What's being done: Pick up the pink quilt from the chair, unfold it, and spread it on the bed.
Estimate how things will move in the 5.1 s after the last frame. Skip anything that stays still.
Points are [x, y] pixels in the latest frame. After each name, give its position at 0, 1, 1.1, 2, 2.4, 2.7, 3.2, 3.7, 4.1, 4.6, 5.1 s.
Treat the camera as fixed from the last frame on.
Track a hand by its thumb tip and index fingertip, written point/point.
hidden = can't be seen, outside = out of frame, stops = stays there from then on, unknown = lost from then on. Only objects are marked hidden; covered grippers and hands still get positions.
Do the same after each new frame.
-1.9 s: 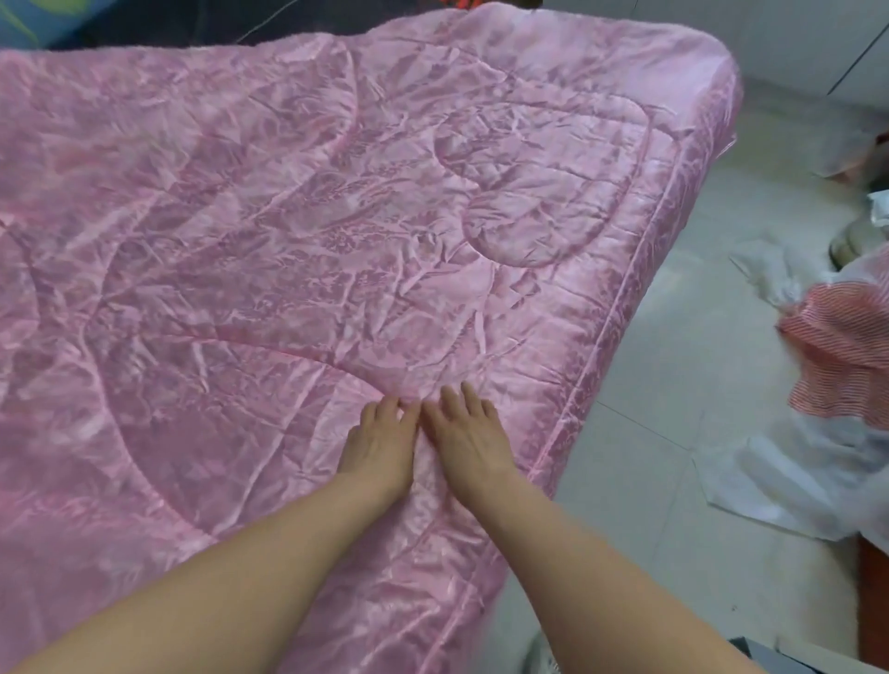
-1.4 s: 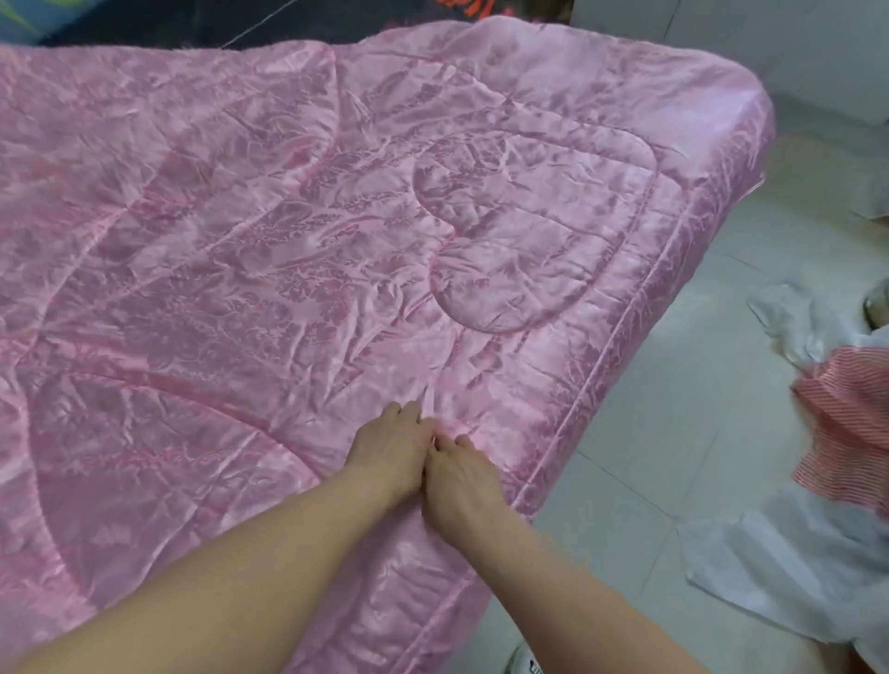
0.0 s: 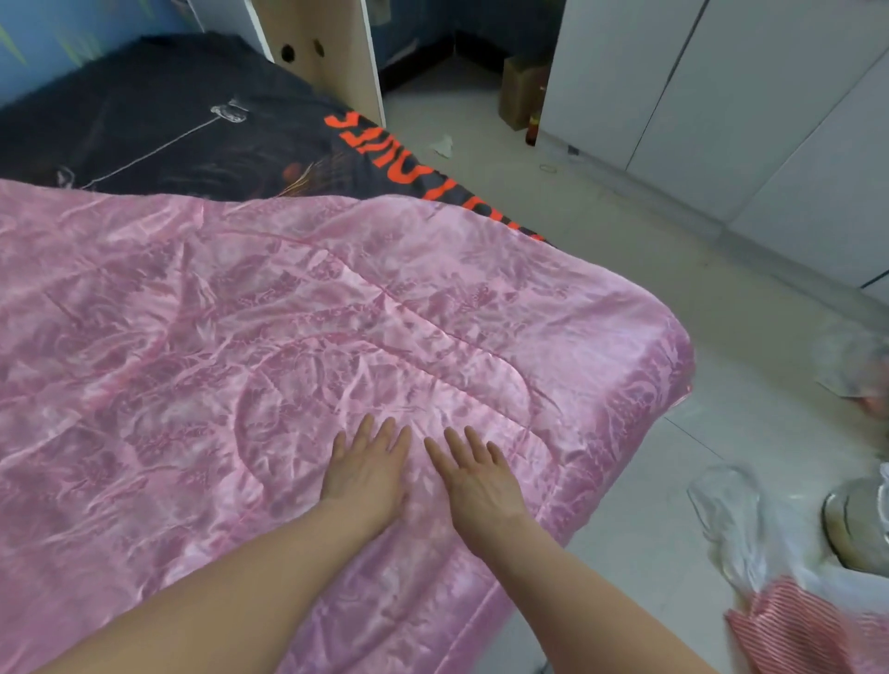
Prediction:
pink satin quilt: [264, 375] [264, 375] [264, 375] [264, 375] [264, 375] [264, 375] [264, 375] [41, 604] outside outside outside
left hand: [409, 473]/[406, 414] [559, 260]/[572, 232] [558, 269]/[562, 261] [477, 214]/[446, 197] [440, 246]/[404, 226] [397, 217]/[363, 206] [305, 180]/[305, 195] [280, 209]/[250, 236] [207, 239]/[209, 253] [59, 509]/[39, 552] [184, 378]/[108, 431]
right hand: [465, 483]/[432, 424] [621, 316]/[592, 290] [618, 312]/[592, 289] [513, 204]/[487, 212] [462, 196]/[416, 203] [414, 175]/[365, 181] [336, 187]/[292, 202] [265, 211]/[209, 225] [198, 203]/[158, 222] outside [142, 326]/[83, 359]

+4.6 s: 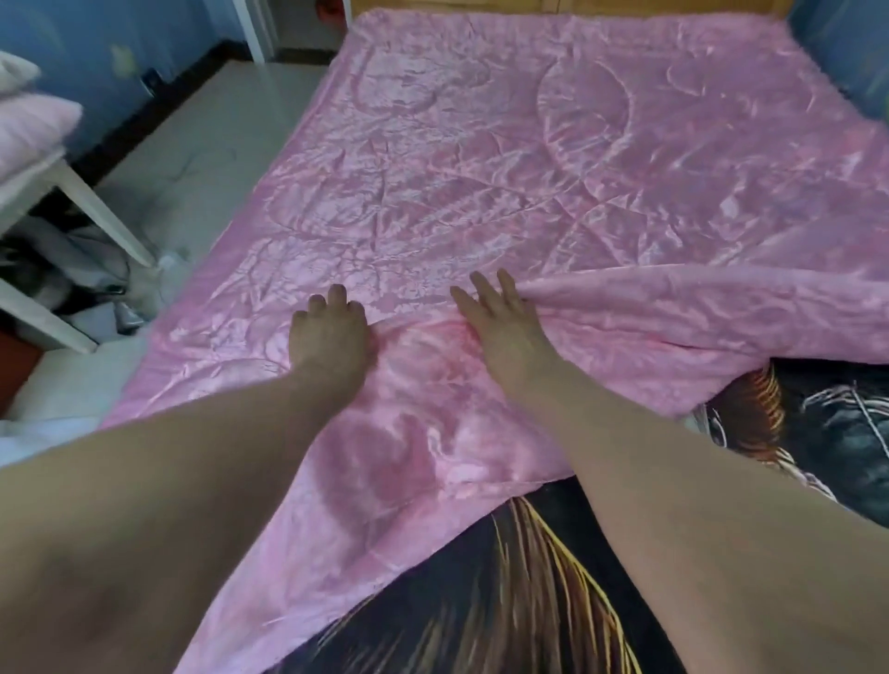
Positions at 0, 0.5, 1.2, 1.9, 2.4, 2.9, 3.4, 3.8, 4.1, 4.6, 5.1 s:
pink satin quilt: [514, 215] [494, 244] [547, 251] [740, 564] [805, 569] [626, 341] [626, 341] [697, 335] [686, 295] [662, 279] [714, 288]
left hand: [357, 329]/[345, 309] [464, 475]/[468, 393] [578, 610]/[591, 533] unknown
right hand: [496, 333]/[463, 284] [566, 488]/[563, 419] [712, 570]/[673, 545] unknown

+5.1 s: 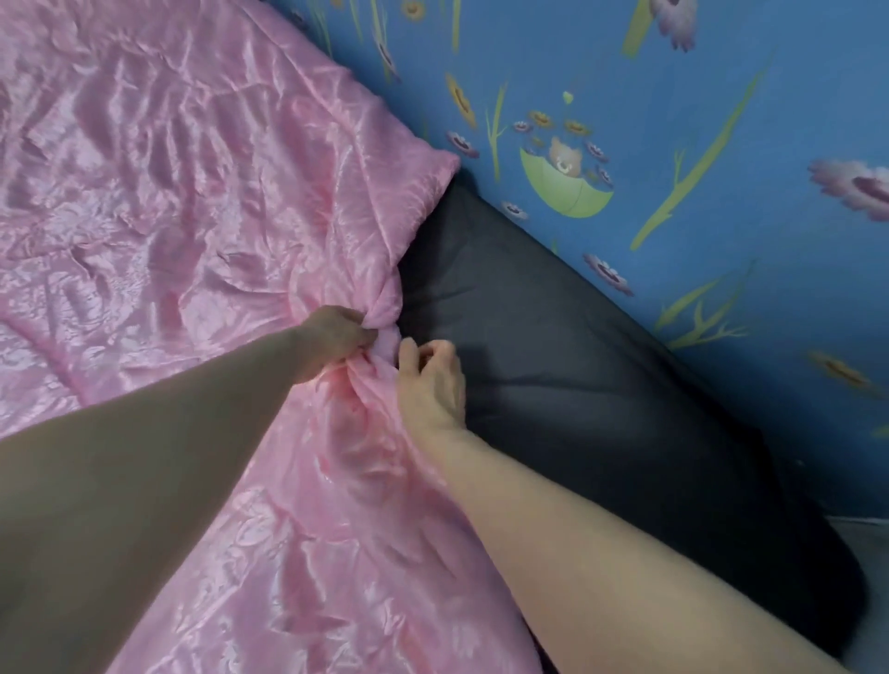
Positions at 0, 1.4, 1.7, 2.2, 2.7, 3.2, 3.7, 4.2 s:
pink satin quilt: [195, 236] [367, 347] [391, 358] [381, 372] [379, 370] [340, 371] [244, 406] [127, 554]
left hand: [373, 338]/[380, 342] [693, 504]/[658, 442] [711, 530]/[703, 523] [760, 664]/[736, 591] [644, 477]/[658, 452] [549, 494]/[565, 428] [475, 565]/[488, 476] outside
right hand: [409, 340]/[421, 350] [691, 404]/[693, 393] [784, 403]/[762, 400] [727, 413]/[717, 383] [702, 409]/[704, 365] [614, 475]/[641, 419] [532, 622]/[563, 548] outside

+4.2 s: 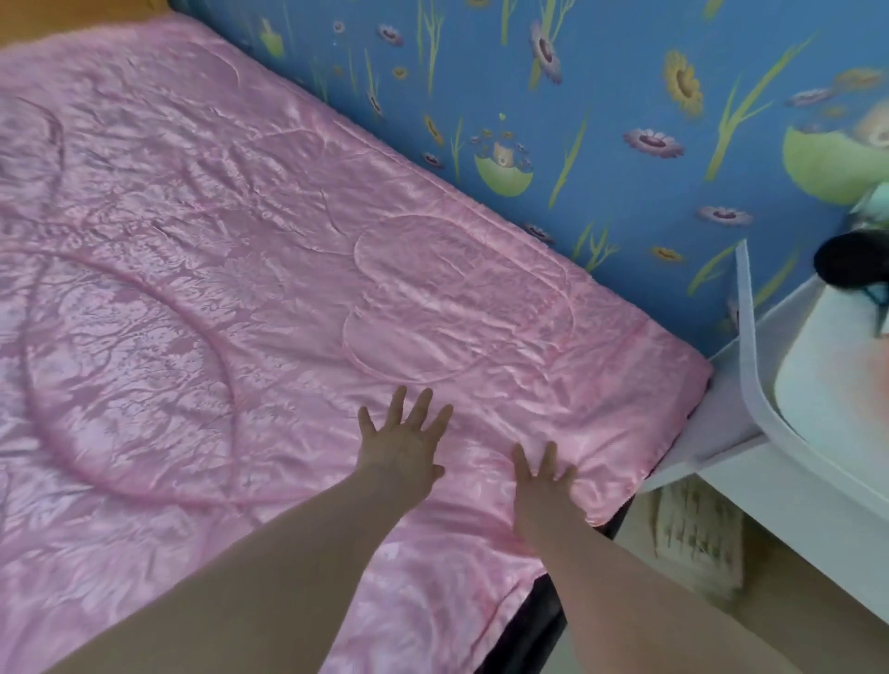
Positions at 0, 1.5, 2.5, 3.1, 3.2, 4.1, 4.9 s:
pink satin quilt: [264, 320] hidden outside outside outside outside outside

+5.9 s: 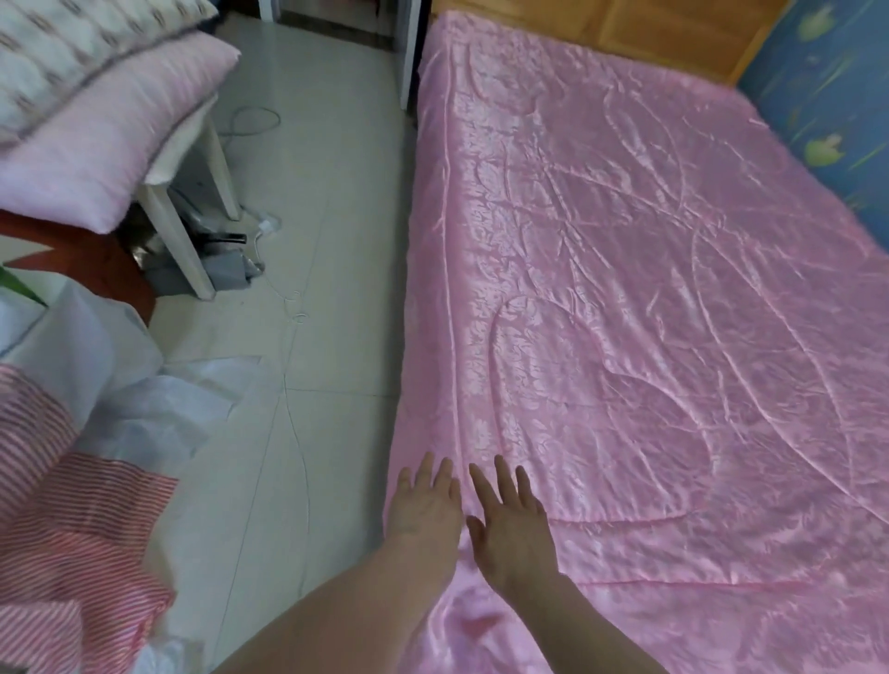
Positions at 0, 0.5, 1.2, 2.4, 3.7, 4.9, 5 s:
left hand: [448, 507]/[456, 456] [455, 321]/[477, 285] [489, 218]/[493, 205] [458, 86]/[466, 84] [455, 16]/[462, 13] outside outside
right hand: [464, 553]/[471, 487] [476, 387]/[494, 337] [558, 219]/[580, 229] [472, 104]/[481, 96] [461, 16]/[466, 6] outside outside

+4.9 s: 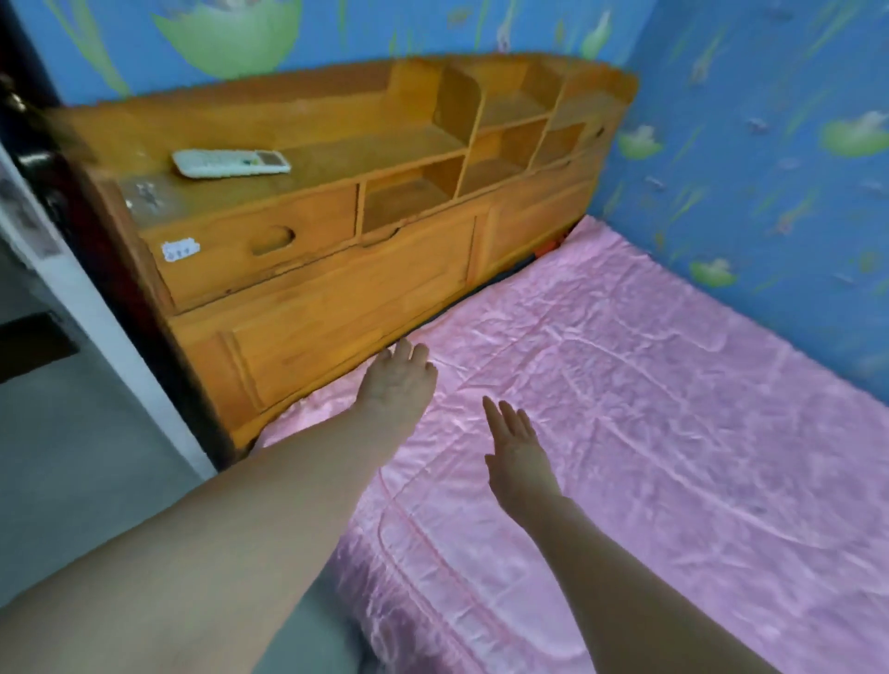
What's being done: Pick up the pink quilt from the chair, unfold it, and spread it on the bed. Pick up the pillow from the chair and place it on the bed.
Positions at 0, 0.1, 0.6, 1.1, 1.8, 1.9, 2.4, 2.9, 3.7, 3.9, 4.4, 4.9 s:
left hand: [410, 383]/[422, 361] [467, 406]/[482, 379] outside unknown
right hand: [493, 443]/[498, 386] [560, 486]/[575, 420] outside unknown

